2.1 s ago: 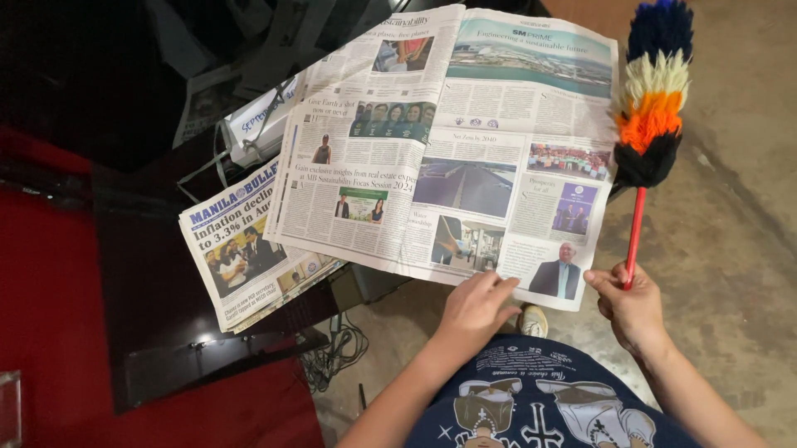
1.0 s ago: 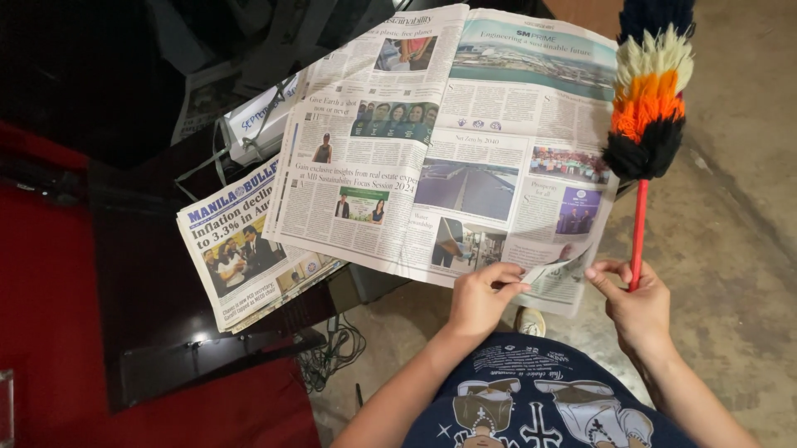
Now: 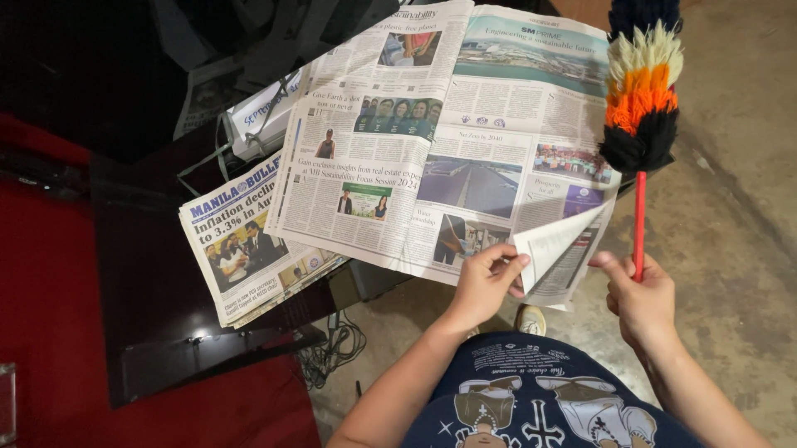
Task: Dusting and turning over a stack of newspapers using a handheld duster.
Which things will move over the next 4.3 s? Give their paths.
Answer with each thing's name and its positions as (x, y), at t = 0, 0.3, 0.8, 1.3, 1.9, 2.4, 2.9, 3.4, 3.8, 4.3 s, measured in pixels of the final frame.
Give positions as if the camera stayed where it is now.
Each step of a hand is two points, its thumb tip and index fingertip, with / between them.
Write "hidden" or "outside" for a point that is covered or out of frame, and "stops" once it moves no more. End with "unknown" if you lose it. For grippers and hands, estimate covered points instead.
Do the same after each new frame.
multicolored duster with red handle: (640, 115) (627, 114) (669, 111) (605, 115) (418, 94) (564, 74) (506, 175) (512, 285) (594, 142) (649, 69)
Manila Bulletin newspaper with Alice Guo headline: (430, 149) (427, 155) (445, 163) (434, 167) (437, 161) (442, 157) (422, 158) (427, 150) stops
left hand: (525, 264)/(527, 259) (465, 224)/(466, 219) (314, 215)/(319, 212) (282, 242)/(285, 249) (309, 247)/(302, 248) (309, 241)/(297, 242) (449, 291)/(459, 276) (461, 296)/(464, 288) (462, 292)/(467, 287) (467, 287)/(473, 280)
right hand: (608, 258)/(634, 280) (593, 259)/(625, 277) (613, 265)/(644, 283) (626, 255)/(642, 272) (511, 129)/(535, 132) (646, 165)/(653, 174) (621, 262)/(633, 263) (644, 347)/(651, 343) (678, 253)/(688, 260) (674, 170)/(673, 179)

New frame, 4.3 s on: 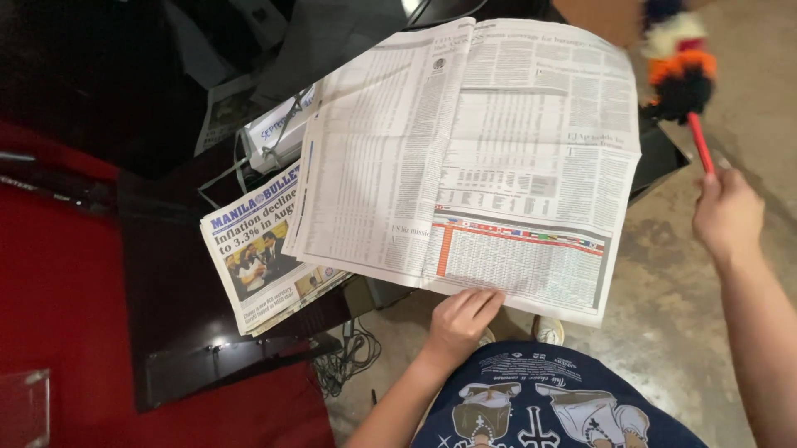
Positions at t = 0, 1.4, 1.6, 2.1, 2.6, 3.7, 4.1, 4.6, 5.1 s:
multicolored duster with red handle: (681, 75) (698, 149) (687, 145) (699, 150) (712, 131) (720, 140) (676, 118) (438, 189) (410, 187)
Manila Bulletin newspaper with Alice Guo headline: (446, 159) (451, 162) (452, 162) (454, 163) (453, 166) (463, 169) (456, 166) (460, 163) (468, 161)
left hand: (493, 300)/(500, 293) (559, 306)/(568, 300) (557, 309)/(568, 302) (560, 312)/(569, 305) (591, 331)/(589, 302) (292, 251)/(294, 250) (330, 266)/(334, 268) (347, 265)/(336, 269) (347, 266)/(336, 270)
right hand: (711, 178)/(709, 187) (614, 287)/(640, 288) (620, 286)/(641, 291) (629, 284)/(651, 292) (625, 280)/(649, 283) (653, 270)/(656, 275) (670, 260)/(686, 266) (591, 186)/(546, 171) (531, 163)/(515, 156)

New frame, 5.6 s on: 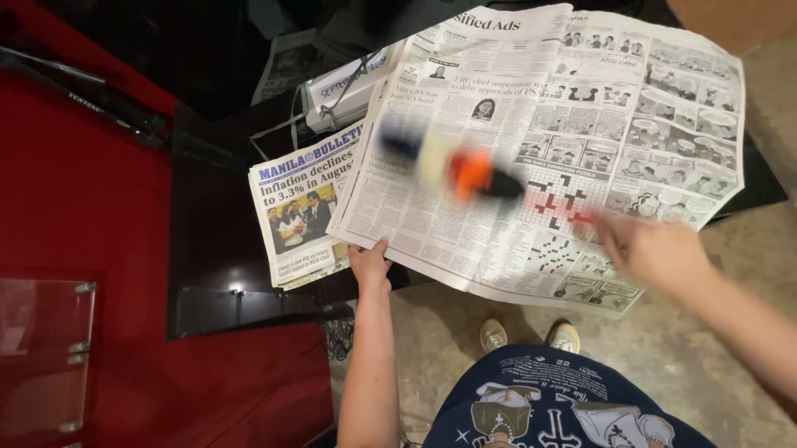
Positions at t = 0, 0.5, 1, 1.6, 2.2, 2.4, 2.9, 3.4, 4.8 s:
multicolored duster with red handle: (473, 174) (696, 87) (692, 122) (657, 182) outside (791, 87) (770, 106) (786, 99) (662, 108)
Manila Bulletin newspaper with Alice Guo headline: (517, 152) (507, 161) (514, 151) (520, 149) (521, 145) (510, 146) (506, 156) (518, 171) (547, 168)
left hand: (381, 240)/(368, 241) (376, 247)/(339, 245) (496, 282)/(509, 264) (524, 296)/(532, 287) (527, 287)/(522, 276) (527, 293)/(519, 279) (512, 266)/(508, 263) (464, 235)/(464, 238) (409, 263)/(410, 265)
right hand: (600, 226)/(593, 210) (782, 195)/(790, 211) (781, 247)/(781, 253) (782, 283)/(784, 295) (785, 224)/(767, 238) (766, 229)/(753, 242) (736, 239)/(730, 249) (709, 254)/(734, 258) (774, 244)/(771, 241)

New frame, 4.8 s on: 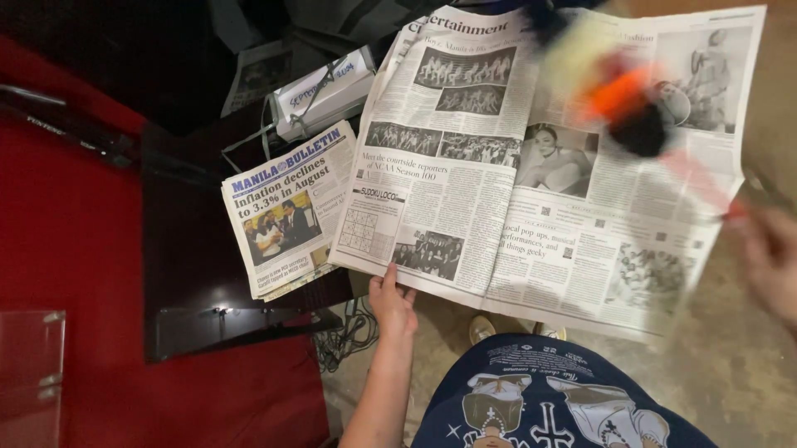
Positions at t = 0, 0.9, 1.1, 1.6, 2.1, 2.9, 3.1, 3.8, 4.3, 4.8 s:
multicolored duster with red handle: (623, 100) (444, 139) (512, 47) (604, 117) (557, 151) (632, 248) (773, 185) (735, 151) (682, 166) (679, 174)
Manila Bulletin newspaper with Alice Guo headline: (518, 164) (514, 170) (507, 168) (504, 154) (508, 152) (511, 149) (516, 152) (492, 185) (459, 169) (448, 167)
left hand: (389, 268)/(391, 270) (389, 272)/(387, 273) (390, 276)/(392, 289) (419, 263)/(421, 263) (422, 255)/(425, 257) (498, 283)/(502, 266) (516, 278)/(518, 266) (434, 281)/(428, 269) (373, 252)/(325, 247) (343, 214)/(350, 217)
right hand: (737, 225)/(734, 222) (564, 147)/(568, 139) (600, 105)/(608, 110) (725, 207)/(728, 210) (689, 235)/(699, 232) (716, 347)/(723, 343) (778, 316)/(766, 327) (705, 278)/(686, 289) (697, 296)/(683, 317) (706, 308)/(692, 326)

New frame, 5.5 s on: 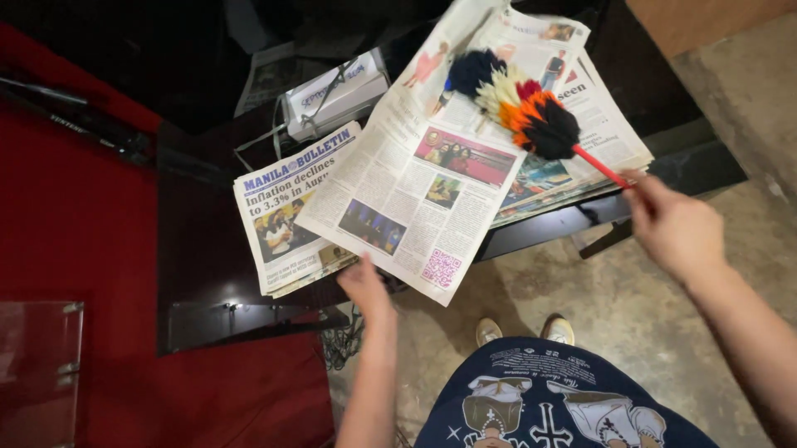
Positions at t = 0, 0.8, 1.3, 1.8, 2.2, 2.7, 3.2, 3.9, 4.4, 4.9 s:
multicolored duster with red handle: (533, 117) (484, 84) (513, 164) (580, 70) (705, 72) (716, 46) (473, 152) (675, 38) (460, 215) (616, 100)
Manila Bulletin newspaper with Alice Guo headline: (423, 162) (440, 174) (430, 178) (442, 177) (459, 143) (436, 90) (422, 168) (373, 127) (477, 190) (446, 207)
left hand: (364, 256)/(361, 268) (412, 303)/(405, 293) (387, 305)/(376, 284) (364, 192)/(355, 188) (522, 237)/(488, 188) (403, 146)/(396, 128) (416, 244)/(410, 244) (372, 231)/(360, 213) (413, 251)/(419, 227) (356, 253)/(360, 225)
right hand: (634, 200)/(631, 174) (574, 161)/(559, 131) (661, 246)/(635, 208) (676, 186)/(673, 161) (760, 224)/(764, 199) (755, 219)/(757, 191) (595, 273)/(563, 235) (728, 199)/(730, 168) (606, 292)/(591, 296) (685, 227)/(685, 202)

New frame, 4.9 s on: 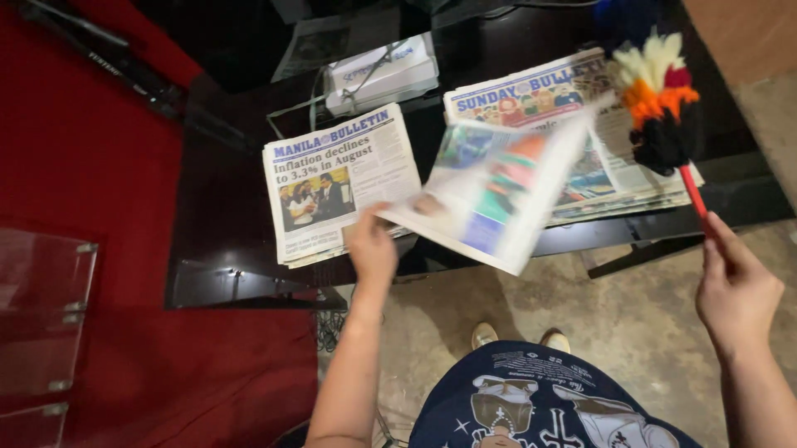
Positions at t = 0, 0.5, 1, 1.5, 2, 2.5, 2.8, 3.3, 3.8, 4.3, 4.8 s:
multicolored duster with red handle: (661, 112) (624, 135) (623, 137) (612, 132) (613, 135) (605, 136) (604, 140) (723, 101) outside (559, 117) (557, 114)
Manila Bulletin newspaper with Alice Guo headline: (492, 189) (340, 183) stops
Sunday Bulletin newspaper with economic growth headline: (560, 127) (560, 127) (560, 127) (560, 127) (560, 127) (579, 130) (572, 134) (647, 49) (723, 23) (601, 138) (602, 136)
left hand: (378, 233)/(386, 205) (288, 239)/(286, 236) (317, 223)/(297, 213) (488, 194)/(466, 176) (464, 134)/(440, 102) (465, 110)/(453, 107) (478, 202)/(462, 200) (487, 180)/(485, 176) (463, 105)/(462, 108) (495, 153)/(477, 149) (495, 149)/(487, 153)
right hand: (714, 246)/(717, 222) (687, 256)/(685, 232) (684, 261)/(683, 236) (654, 260)/(653, 233) (655, 263)/(653, 233) (654, 264)/(649, 233) (650, 266)/(647, 236) (740, 276)/(748, 240) outside (595, 238)/(585, 215) (609, 231)/(600, 212)

